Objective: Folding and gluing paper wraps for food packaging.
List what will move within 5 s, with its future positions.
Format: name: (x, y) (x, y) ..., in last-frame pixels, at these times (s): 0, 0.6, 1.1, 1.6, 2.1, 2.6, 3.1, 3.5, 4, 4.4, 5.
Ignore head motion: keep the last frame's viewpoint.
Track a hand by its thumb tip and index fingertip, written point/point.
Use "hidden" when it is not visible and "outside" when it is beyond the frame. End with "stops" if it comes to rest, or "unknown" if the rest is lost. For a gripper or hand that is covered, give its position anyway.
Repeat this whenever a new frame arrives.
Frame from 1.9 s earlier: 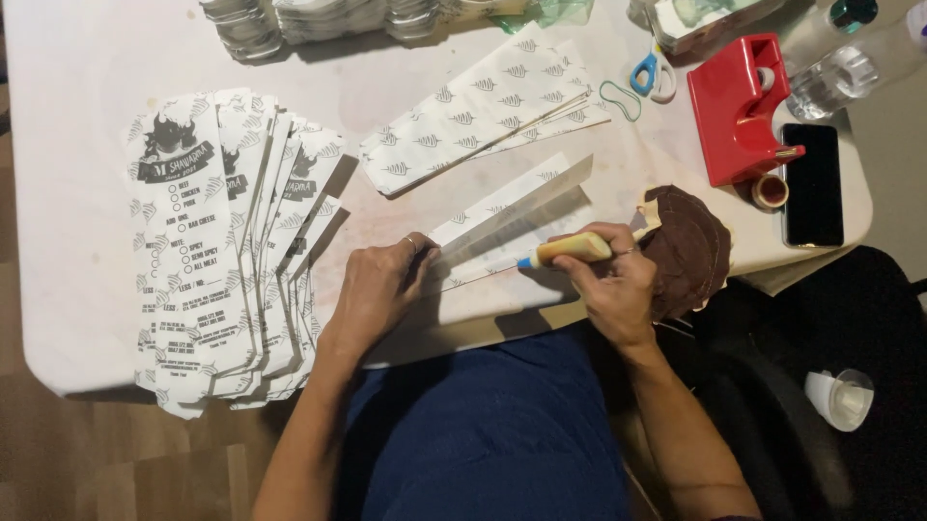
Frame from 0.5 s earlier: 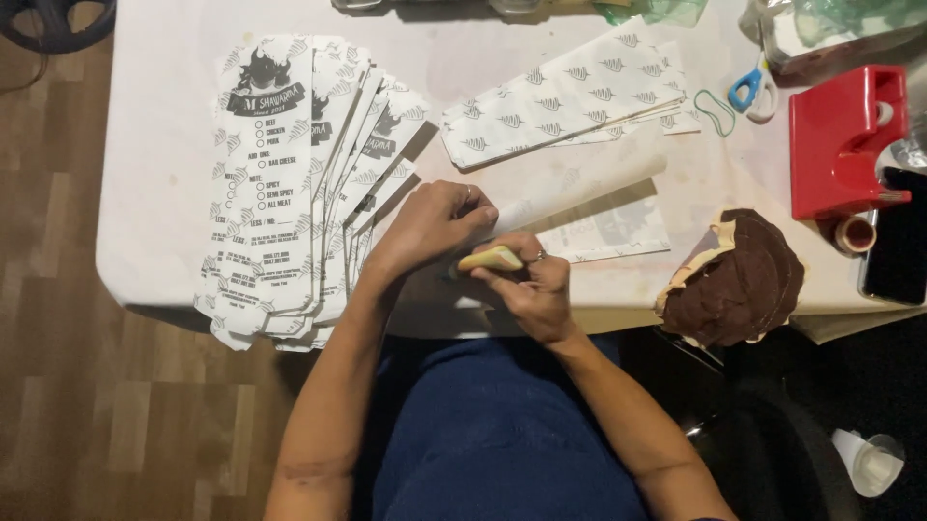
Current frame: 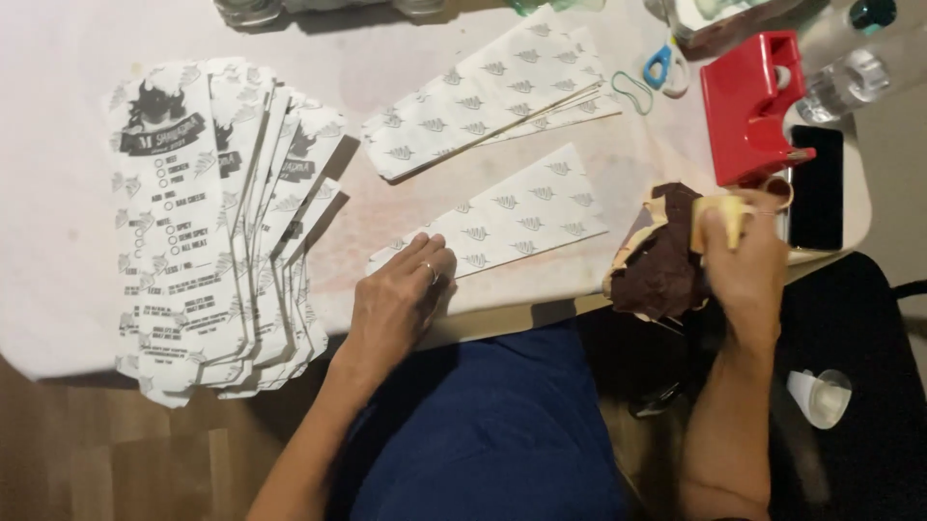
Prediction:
yellow glue bottle with blue nozzle: (720, 220) (732, 237) (732, 237) (732, 237) (732, 237) (729, 214) (737, 210) (785, 202) (815, 213) (799, 213) (719, 202)
printed white paper wrap: (500, 221) (495, 224) (489, 225) (490, 229) (506, 250) (310, 182) (177, 217) (169, 225) stops
printed white paper wrap: (471, 101) (471, 101) (471, 101) (471, 101) (471, 101) (471, 101) (471, 101) (488, 85) (491, 123) (499, 182) (500, 197)
brown cloth bundle with cream edging: (666, 253) (666, 253) (666, 253) (666, 253) (666, 253) (702, 253) (699, 240) (724, 240) stops
left hand: (445, 275)/(442, 274) (453, 279)/(458, 275) (449, 305)/(460, 269) (464, 305)/(439, 259) (467, 298)/(465, 258) (272, 250)/(269, 225) (181, 240)/(112, 213) (450, 161)/(440, 120) (441, 174)/(437, 192) (433, 237)/(434, 242) (436, 241)/(432, 238)
right hand: (715, 215)/(733, 199) (582, 235)/(576, 236) (477, 261)/(465, 209) (493, 236)/(502, 172) (605, 236)/(669, 180) (681, 255)/(708, 211) (707, 237)/(719, 237) (763, 221)/(759, 203) (787, 222)/(876, 180) (800, 214)/(849, 207) (724, 201)/(754, 188)

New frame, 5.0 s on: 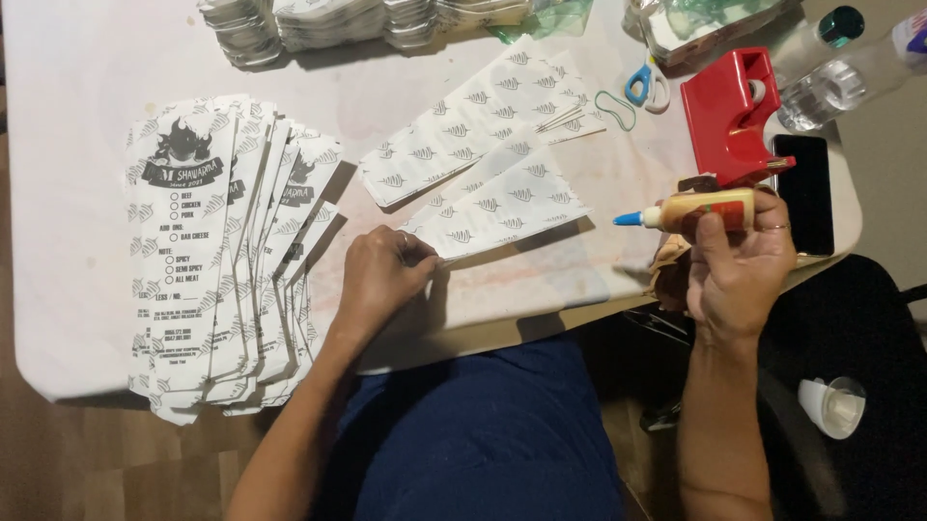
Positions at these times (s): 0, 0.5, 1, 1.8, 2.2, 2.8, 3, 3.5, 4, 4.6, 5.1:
yellow glue bottle with blue nozzle: (698, 213) (660, 215) (590, 228) (577, 225) (429, 273) (485, 304) (600, 266) (632, 245) (629, 228) (619, 224) (643, 205)
printed white paper wrap: (495, 214) (499, 227) (494, 233) (490, 231) (497, 220) (485, 228) (486, 227) (476, 236) (481, 298) (175, 257) (190, 273)
printed white paper wrap: (485, 174) (454, 197) (454, 197) (454, 197) (454, 197) (454, 197) (454, 197) (454, 197) (454, 197) (454, 197) (481, 200)
left hand: (433, 258)/(429, 255) (426, 256)/(428, 266) (422, 239)/(414, 239) (422, 235)/(416, 236) (419, 234)/(413, 235) (449, 314)/(450, 276) (448, 317)/(451, 274) (395, 339)/(383, 294) (467, 333)/(471, 302) (162, 285)/(142, 253) (469, 254)/(456, 225)
right hand: (706, 211)/(734, 198) (662, 211)/(690, 202) (570, 227)/(589, 216) (577, 222)/(594, 209) (441, 275)/(451, 252) (498, 283)/(490, 274) (620, 237)/(619, 239) (654, 217)/(652, 229) (635, 204)/(630, 206) (630, 205)/(629, 199) (656, 202)/(671, 190)

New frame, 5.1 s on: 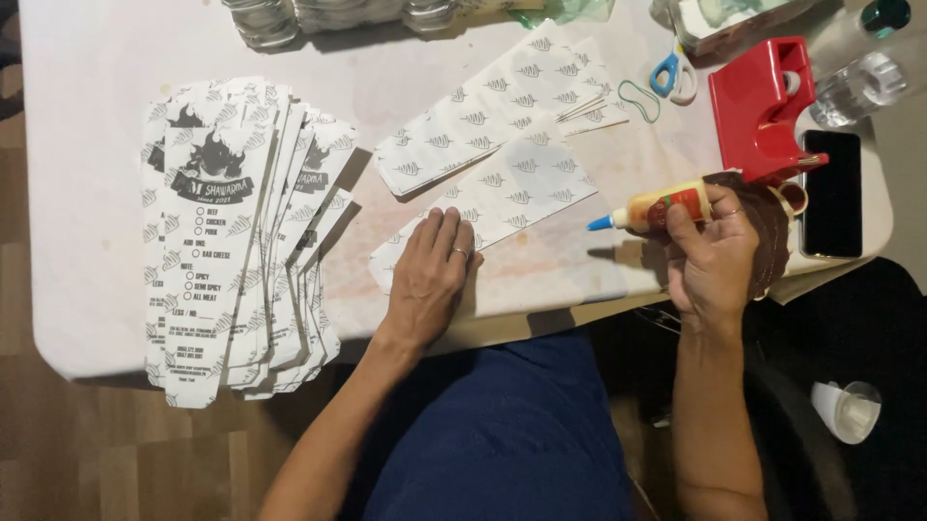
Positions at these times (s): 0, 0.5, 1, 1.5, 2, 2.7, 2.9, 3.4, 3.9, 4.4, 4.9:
yellow glue bottle with blue nozzle: (662, 208) (573, 217) (657, 181) (587, 199) (434, 272) (593, 238) (586, 242) (645, 218) (655, 218) stops
printed white paper wrap: (495, 203) (507, 197) (505, 202) (495, 199) (485, 200) (482, 209) (483, 212) (487, 216) (472, 284) (207, 230) (200, 246)
printed white paper wrap: (472, 111) (472, 111) (472, 111) (472, 111) (472, 111) (472, 111) (472, 111) (472, 111) (472, 111) (472, 111) (489, 136)
left hand: (479, 253)/(467, 223) (442, 228)/(443, 218) (442, 227)/(439, 220) (437, 203)/(433, 205) (438, 199)/(434, 206) (500, 299)/(487, 239) (500, 303)/(488, 238) (507, 338)/(450, 244) (424, 318)/(412, 269) (200, 237)/(216, 223) (482, 199)/(469, 156)
right hand: (675, 204)/(690, 191) (560, 222)/(579, 205) (656, 173)/(679, 165) (575, 195)/(594, 185) (423, 279)/(432, 261) (618, 217)/(618, 223) (606, 217)/(606, 221) (677, 194)/(648, 175) (688, 195)/(645, 174) (678, 195)/(639, 173) (686, 194)/(647, 177)

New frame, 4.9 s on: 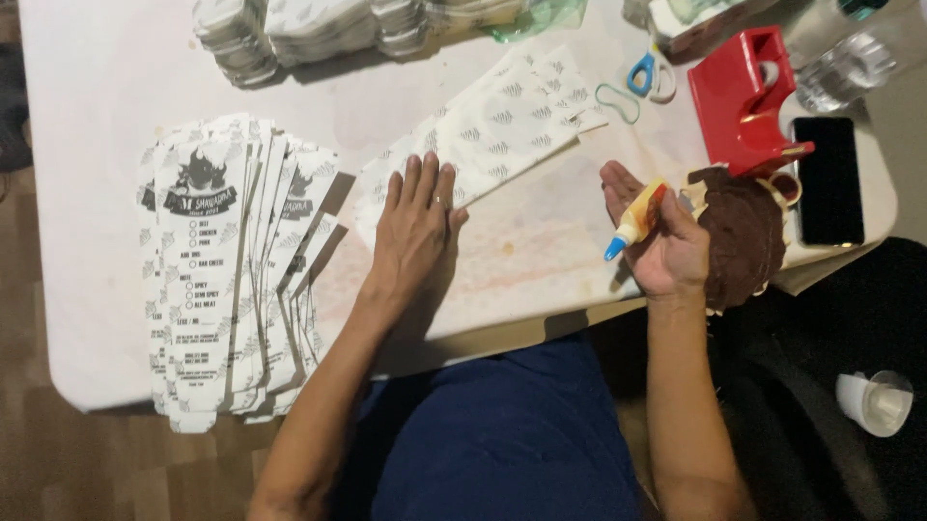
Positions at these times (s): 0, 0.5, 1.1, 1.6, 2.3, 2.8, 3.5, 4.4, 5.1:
printed white paper wrap: (471, 145) (476, 238) (461, 250) (458, 245) (457, 243) (456, 244) (453, 244) (458, 246) (467, 244)
left hand: (465, 207)/(450, 166) (451, 287)/(447, 259) (414, 293)/(418, 284) (411, 293)/(416, 283) (407, 293)/(415, 281) (380, 297)/(384, 292) (389, 303)/(405, 289) (421, 280)/(414, 233) (378, 287)/(357, 267)
right hand: (669, 188)/(630, 173) (616, 205)/(638, 187) (539, 258)/(531, 256) (539, 258)/(533, 257) (533, 256)/(530, 258) (532, 254)/(529, 256) (521, 277)/(518, 261) (495, 274)/(486, 195) (497, 271)/(485, 195)

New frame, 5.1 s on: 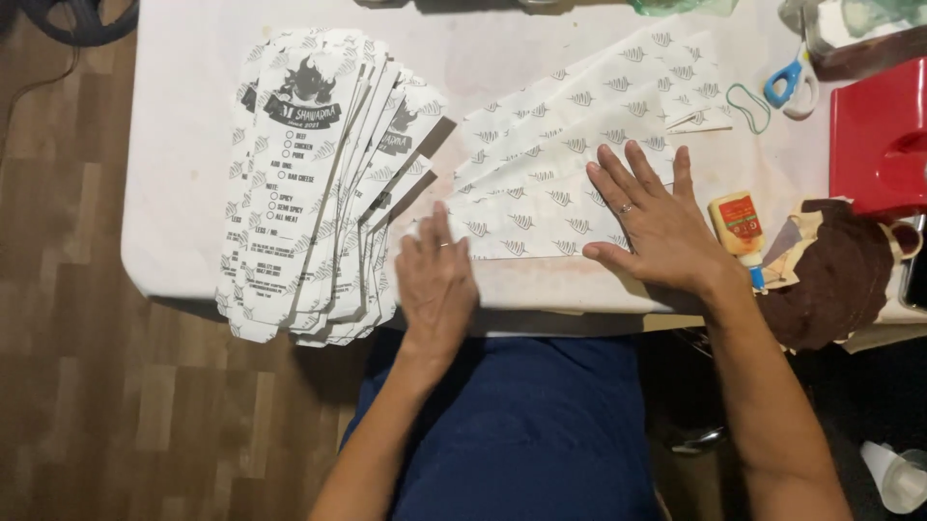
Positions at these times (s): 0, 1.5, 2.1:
printed white paper wrap: (558, 217) (559, 212) (577, 195)
left hand: (462, 239)/(446, 214) (504, 252)/(508, 203) (526, 248)/(522, 228)
right hand: (583, 251)/(589, 170) (619, 223)/(650, 151) (728, 233)/(764, 194)

